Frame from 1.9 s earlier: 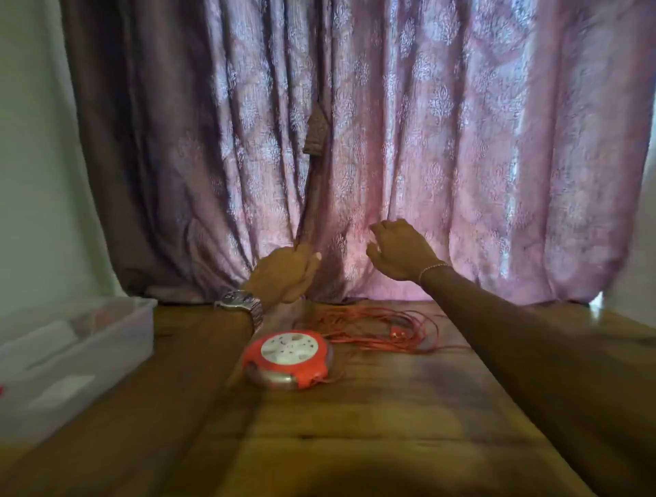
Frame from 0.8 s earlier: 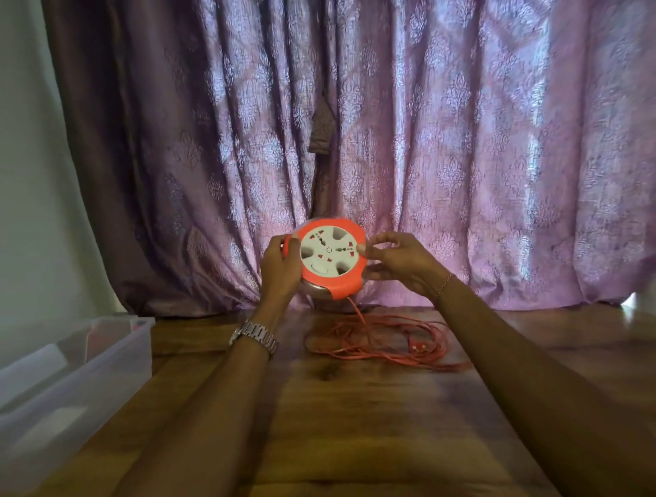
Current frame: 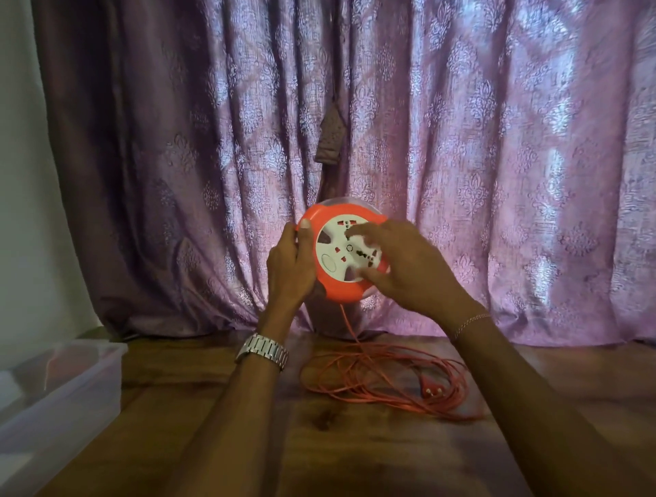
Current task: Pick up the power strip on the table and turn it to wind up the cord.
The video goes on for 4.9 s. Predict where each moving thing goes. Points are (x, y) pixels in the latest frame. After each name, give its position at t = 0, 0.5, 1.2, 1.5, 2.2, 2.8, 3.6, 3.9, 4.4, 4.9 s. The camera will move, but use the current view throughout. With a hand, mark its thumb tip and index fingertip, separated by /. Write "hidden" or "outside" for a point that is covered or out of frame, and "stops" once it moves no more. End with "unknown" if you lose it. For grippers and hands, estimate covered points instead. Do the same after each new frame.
round orange and white power strip reel with cord: (346, 249) (360, 257) (357, 253) (369, 259) (360, 256) (371, 259) (368, 261) (374, 261) stops
left hand: (304, 219)/(309, 243) (322, 222)/(326, 245) (314, 224)/(325, 243) (327, 224)/(336, 240) (316, 222)/(326, 243) (330, 221)/(335, 242) (329, 224)/(333, 242) (333, 223)/(334, 246) stops
right hand: (357, 271)/(352, 231) (359, 273)/(341, 235) (369, 269)/(349, 248) (376, 277)/(342, 249) (366, 255)/(363, 233) (373, 274)/(344, 248) (394, 278)/(350, 266) (375, 277)/(349, 244) (355, 270)/(377, 239) (385, 285)/(351, 267)

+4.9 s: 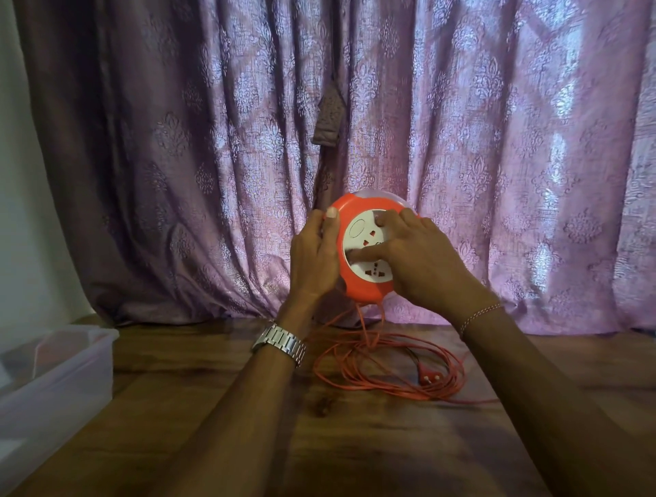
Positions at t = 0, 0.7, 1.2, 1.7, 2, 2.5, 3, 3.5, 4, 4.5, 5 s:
right hand: (383, 270)/(348, 251) (370, 243)/(371, 218) (385, 276)/(349, 258) (373, 266)/(347, 234) (351, 253)/(368, 210) (379, 256)/(356, 251) (352, 244)/(375, 210) (394, 259)/(351, 243) (365, 256)/(358, 212) (365, 241)/(379, 214) (382, 263)/(349, 243)

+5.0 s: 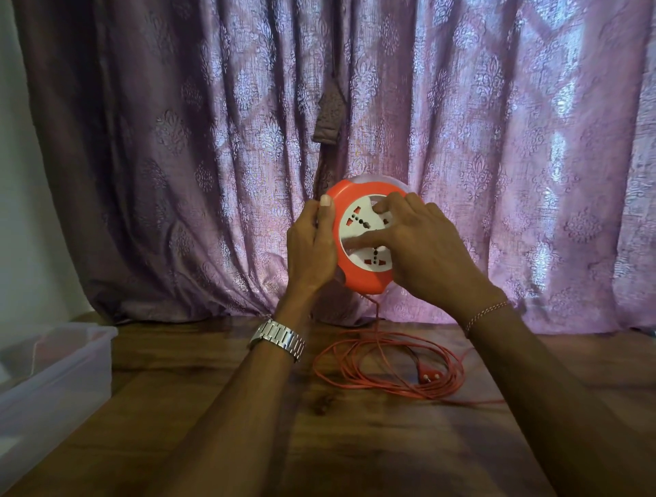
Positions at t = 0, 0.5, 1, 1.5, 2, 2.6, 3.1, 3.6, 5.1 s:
left hand: (328, 193)/(332, 218) (324, 194)/(335, 213) (324, 192)/(335, 216) (331, 200)/(340, 230) (331, 200)/(339, 227) (335, 202)/(340, 233) (331, 200)/(338, 227) stops
right hand: (382, 261)/(349, 241) (358, 232)/(380, 199) (380, 260)/(346, 236) (363, 239)/(382, 209) (386, 262)/(348, 238) (355, 247)/(378, 213) (387, 267)/(351, 252) (352, 249)/(374, 208) (359, 239)/(375, 216)

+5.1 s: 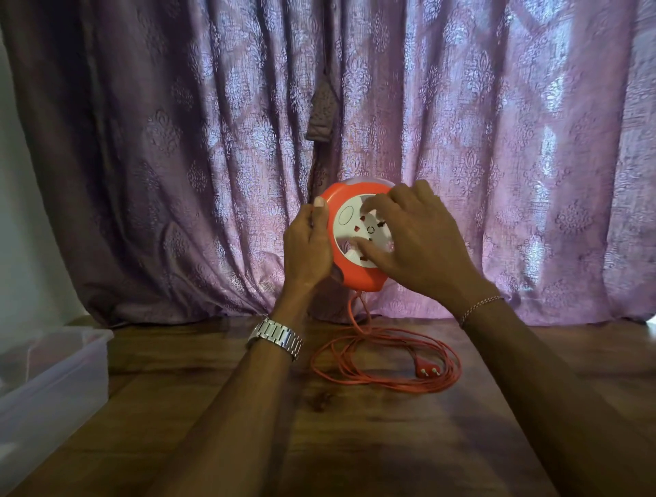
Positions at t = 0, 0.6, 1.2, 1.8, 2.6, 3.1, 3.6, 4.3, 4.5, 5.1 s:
round orange and white power strip reel with cord: (365, 234) (373, 241) (369, 237) (355, 225) (345, 222) (345, 215) (347, 225) (369, 240) stops
left hand: (323, 195)/(331, 224) (332, 198)/(340, 228) (323, 200)/(332, 227) (302, 195)/(317, 225) (289, 194)/(308, 217) (286, 189)/(309, 208) (293, 197)/(309, 219) (327, 195)/(337, 225) stops
right hand: (355, 236)/(370, 213) (379, 261)/(349, 226) (350, 243)/(363, 200) (372, 311)/(355, 295) (367, 324)/(354, 327) (352, 332)/(362, 335) (391, 290)/(405, 286) (385, 257)/(346, 249) (376, 254)/(343, 241) (355, 239)/(373, 212)

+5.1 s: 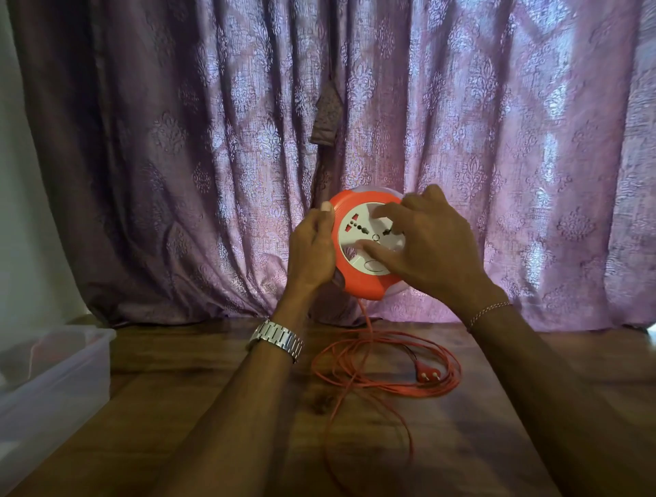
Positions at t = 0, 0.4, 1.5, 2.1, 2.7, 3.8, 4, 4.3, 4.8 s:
right hand: (358, 243)/(376, 217) (387, 264)/(343, 247) (394, 263)/(349, 255) (354, 256)/(366, 213) (388, 265)/(352, 260) (395, 264)/(358, 261) (389, 258)/(354, 262) (375, 261)/(344, 229) (354, 263)/(372, 217)

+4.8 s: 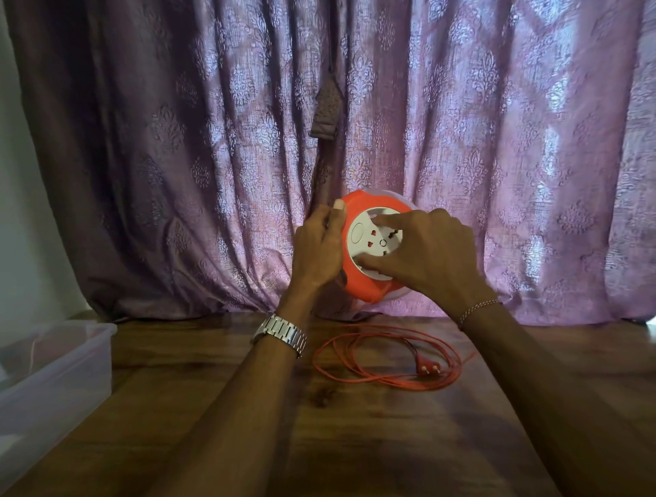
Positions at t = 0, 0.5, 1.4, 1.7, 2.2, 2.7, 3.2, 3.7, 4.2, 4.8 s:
round orange and white power strip reel with cord: (380, 245) (372, 238) (378, 235) (370, 232) (373, 233) (374, 234) (374, 238) (377, 234) (370, 234) (376, 238)
left hand: (342, 199)/(343, 229) (332, 192)/(338, 222) (337, 191)/(342, 222) (329, 188)/(336, 220) (330, 190)/(336, 216) (331, 191)/(337, 221) (333, 192)/(338, 222) (334, 192)/(340, 221) (325, 191)/(333, 218) (334, 193)/(338, 224)
right hand: (354, 256)/(373, 210) (372, 241)/(371, 217) (352, 243)/(376, 202) (383, 235)/(362, 223) (376, 253)/(346, 224) (358, 230)/(385, 205) (378, 258)/(349, 235) (353, 232)/(383, 204) (391, 261)/(346, 236) (352, 241)/(377, 209)

